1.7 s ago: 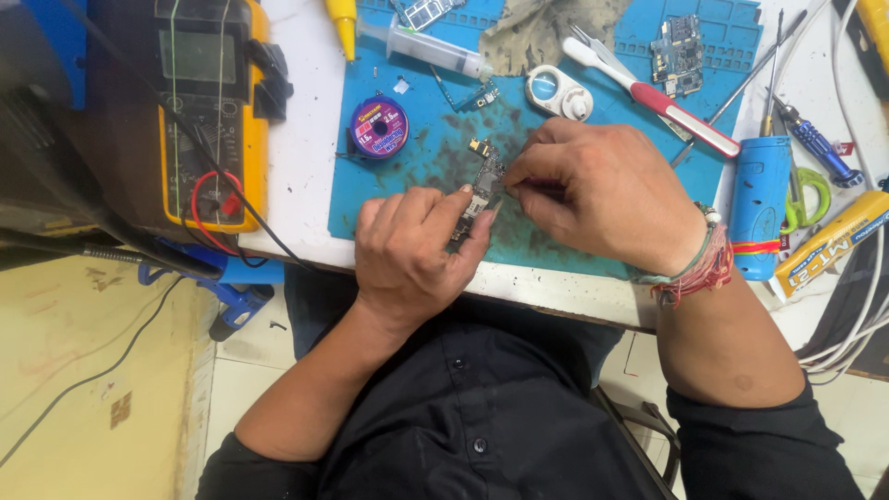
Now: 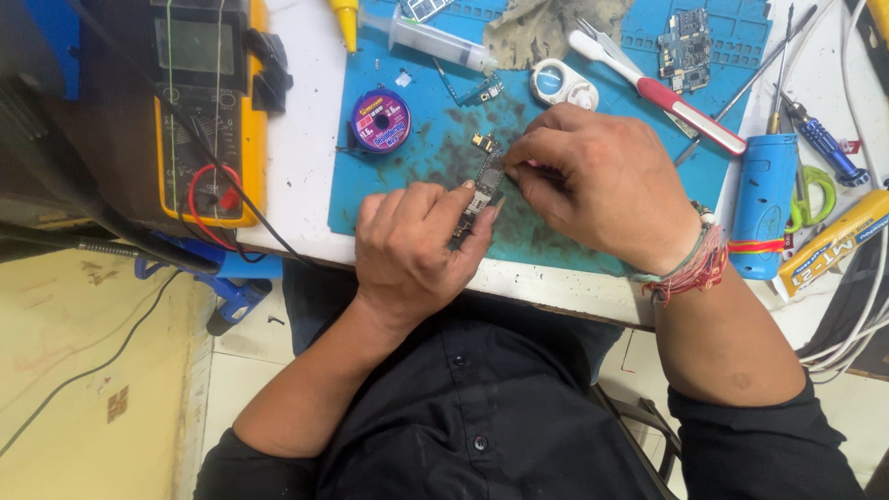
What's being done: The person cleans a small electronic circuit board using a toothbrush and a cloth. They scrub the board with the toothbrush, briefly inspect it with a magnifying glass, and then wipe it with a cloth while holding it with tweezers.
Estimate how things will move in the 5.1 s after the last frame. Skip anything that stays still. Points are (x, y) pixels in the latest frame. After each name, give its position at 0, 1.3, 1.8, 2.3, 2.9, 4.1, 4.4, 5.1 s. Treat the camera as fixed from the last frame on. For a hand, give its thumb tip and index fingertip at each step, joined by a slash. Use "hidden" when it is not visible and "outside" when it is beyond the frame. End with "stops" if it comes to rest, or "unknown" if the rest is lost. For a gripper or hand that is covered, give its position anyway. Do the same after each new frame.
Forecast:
small narrow circuit board: (479, 194) (480, 193) (502, 184) (503, 177) (502, 174) (501, 184) (504, 182) (490, 165)
pink-handled craft knife: (542, 171) (548, 163) (553, 159) (554, 159) (553, 165) (567, 145) (566, 162) (551, 154)
left hand: (488, 213)/(470, 185) (477, 239)/(467, 189) (504, 241)/(492, 198) (504, 232)/(504, 190) (503, 231)/(504, 189) (498, 230)/(489, 183) (463, 208)/(484, 161) (474, 190)/(478, 159)
right hand: (523, 180)/(510, 164) (525, 175)/(519, 159) (534, 170)/(526, 156) (534, 169)/(528, 154) (534, 176)/(526, 159) (541, 158)/(542, 143) (538, 177)/(534, 164) (527, 169)/(523, 155)

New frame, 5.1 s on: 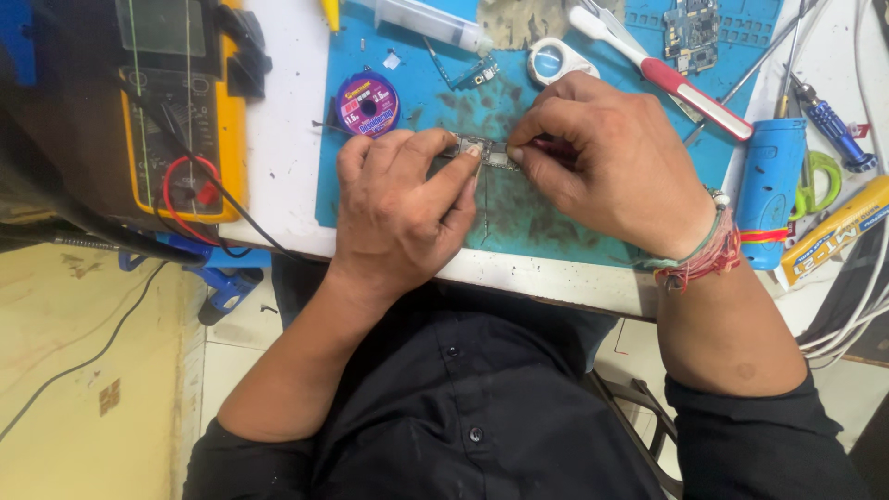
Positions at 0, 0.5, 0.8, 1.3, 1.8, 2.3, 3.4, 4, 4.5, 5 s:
small narrow circuit board: (486, 154) (485, 152) (485, 152) (485, 152) (488, 153) (469, 144) (490, 144) stops
pink-handled craft knife: (551, 143) (550, 143) (549, 142) (545, 149) (555, 141) (560, 166) (545, 152) (542, 155) (541, 161) (540, 165)
left hand: (469, 181)/(473, 149) (468, 180)/(472, 147) (468, 180)/(472, 147) (467, 181)/(470, 148) (469, 183)/(468, 154) (470, 197)/(462, 165) (491, 200)/(474, 127) unknown
right hand: (525, 158)/(521, 144) (522, 155)/(520, 143) (522, 158)/(519, 145) (520, 166)/(518, 149) (526, 158)/(526, 143) (529, 185)/(534, 168) (511, 163)/(513, 146) (513, 169)/(511, 152) (515, 175)/(513, 159) (514, 178)/(512, 162)

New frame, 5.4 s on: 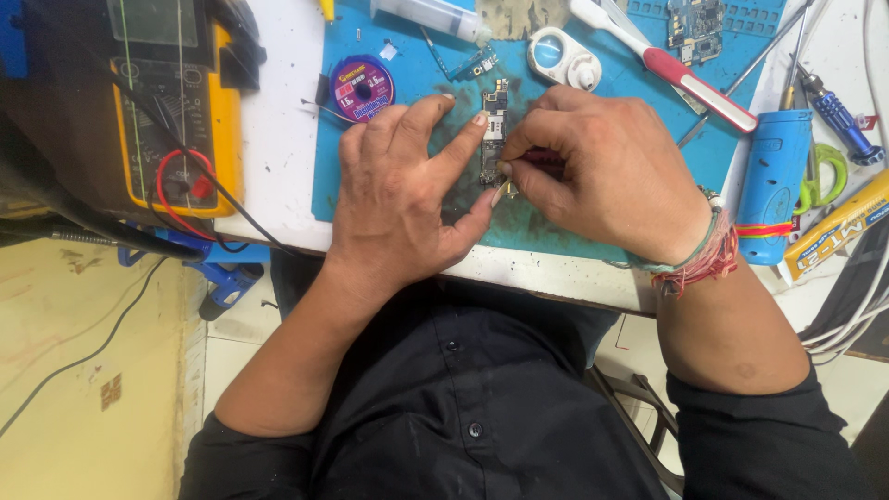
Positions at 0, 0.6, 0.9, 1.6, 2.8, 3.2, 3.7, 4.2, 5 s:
small narrow circuit board: (493, 136) (493, 134) (495, 138) (508, 160) (507, 157) (507, 157) (508, 156) (508, 157) (496, 166)
pink-handled craft knife: (545, 158) (545, 159) (585, 127) (562, 146) (559, 149) (557, 153) (557, 151) (558, 152) hidden
left hand: (490, 196)/(476, 120) (491, 195)/(476, 119) (519, 202)/(466, 135) (487, 199)/(486, 145) (483, 196)/(481, 148) unknown
right hand: (514, 174)/(516, 158) (517, 173)/(520, 158) (542, 128)/(558, 123) (529, 157)/(535, 143) (528, 162)/(533, 148) (530, 166)/(533, 150) (530, 169)/(533, 153) (529, 166)/(534, 153) (524, 191)/(511, 179)

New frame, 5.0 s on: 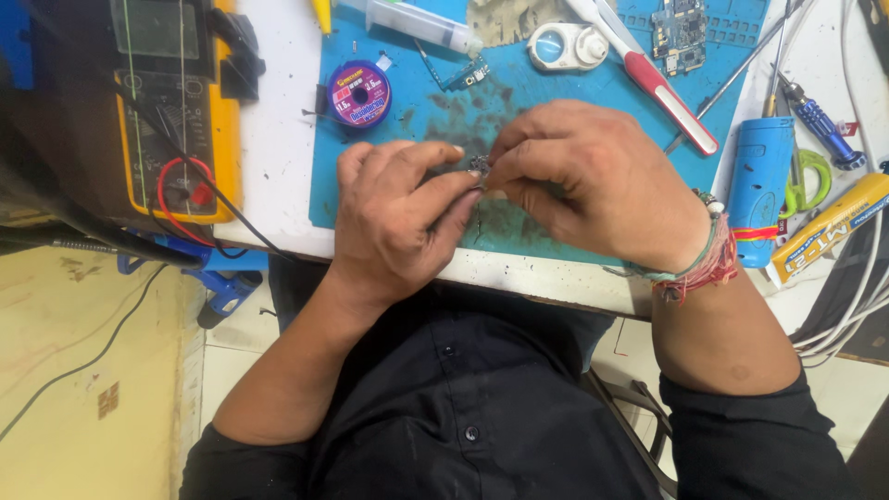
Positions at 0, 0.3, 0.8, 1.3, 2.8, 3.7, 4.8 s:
small narrow circuit board: (483, 169) (499, 167) (500, 170) (504, 170) (495, 166) stops
pink-handled craft knife: hidden hidden (547, 141) (541, 136) (549, 158) stops
left hand: (476, 199)/(471, 169) (471, 197)/(462, 190) (484, 213)/(463, 173) (480, 214)/(469, 169) (478, 194)/(473, 156) stops
right hand: (511, 194)/(498, 182) (534, 158)/(534, 151) (524, 148)/(526, 132) (530, 135)/(526, 123) (527, 167)/(516, 153) stops

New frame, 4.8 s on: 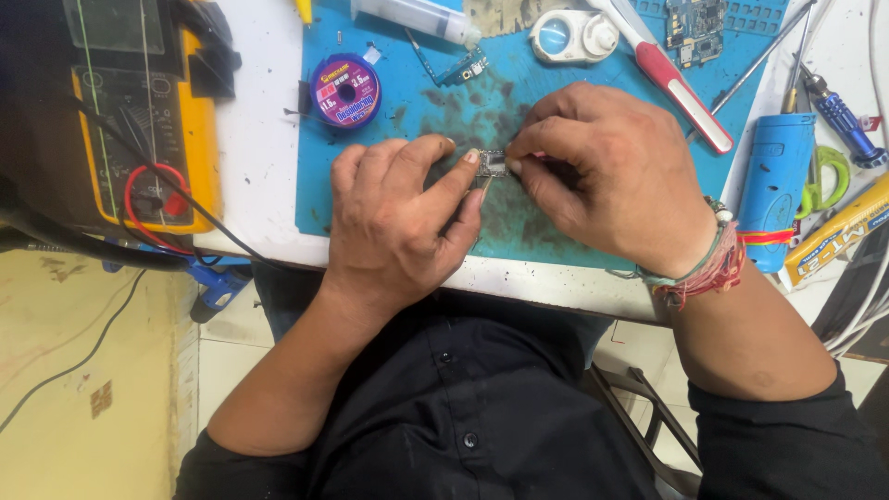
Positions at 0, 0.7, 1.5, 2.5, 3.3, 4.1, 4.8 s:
small narrow circuit board: (496, 164) (510, 169) (510, 177) (499, 176) stops
pink-handled craft knife: (553, 165) (613, 110) (699, 32) stops
stained beige cloth: (511, 14) (511, 14) (535, 24) (412, 247) (454, 253) (412, 212) (419, 212)
metal tweezers: hidden hidden hidden (686, 101) hidden (552, 169) (555, 173)
red and white toothbrush: (654, 62) (678, 81) (709, 106) (666, 69) (677, 90) (731, 51) (731, 51)
left hand: (477, 195)/(470, 154) (472, 209)/(489, 167) (473, 209)/(464, 160) (415, 236)/(417, 202) (438, 215)/(449, 194) (395, 183)/(395, 177) (403, 213)/(401, 180)
right hand: (525, 168)/(520, 156) (645, 71)/(637, 48) (546, 73)/(556, 1) (805, 19)/(800, 10) (662, 84)/(668, 59) (525, 190)/(520, 161) (524, 183)/(520, 158)

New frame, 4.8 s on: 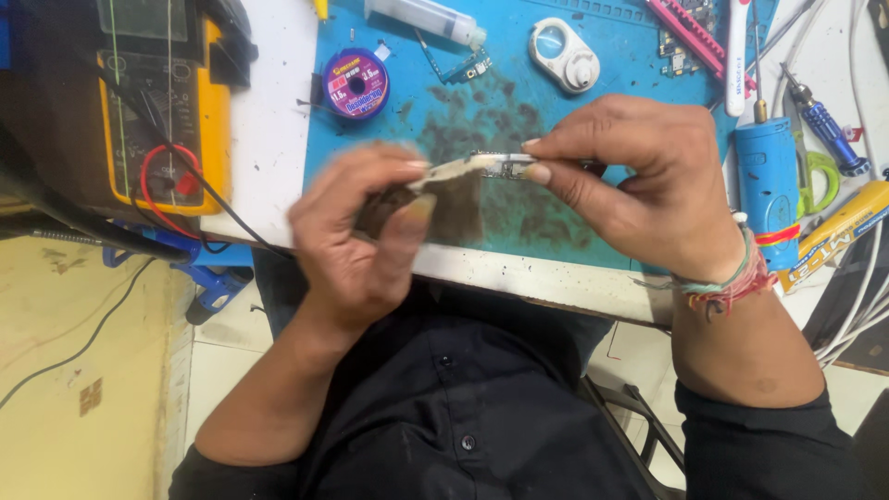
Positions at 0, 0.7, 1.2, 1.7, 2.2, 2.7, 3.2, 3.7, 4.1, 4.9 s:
small narrow circuit board: (508, 167) (508, 167) (508, 167) (508, 167) (508, 167) (508, 167) (508, 167) (498, 160) stops
stained beige cloth: (431, 197) (467, 210) (481, 203) (505, 179) (515, 215) (533, 142) (617, 145) (596, 147) (589, 146) (583, 153)
metal tweezers: (563, 161) (504, 193) (511, 197) (557, 198) (542, 216) (537, 126) (651, 123) (619, 152) (614, 151) (614, 157)
left hand: (417, 195)/(415, 165) (464, 202)/(459, 192) (470, 196)/(460, 191) (496, 181)/(492, 157) (519, 215)/(520, 173) (498, 217)/(507, 156) (533, 276)/(534, 223) (471, 189)/(467, 155) stops
right hand: (532, 171)/(530, 146) (510, 211)/(521, 180) (497, 204)/(505, 181) (507, 195)/(522, 180) (532, 214)/(520, 218) (523, 176)/(500, 145) (531, 154)/(546, 131) (516, 167)/(530, 147) stops

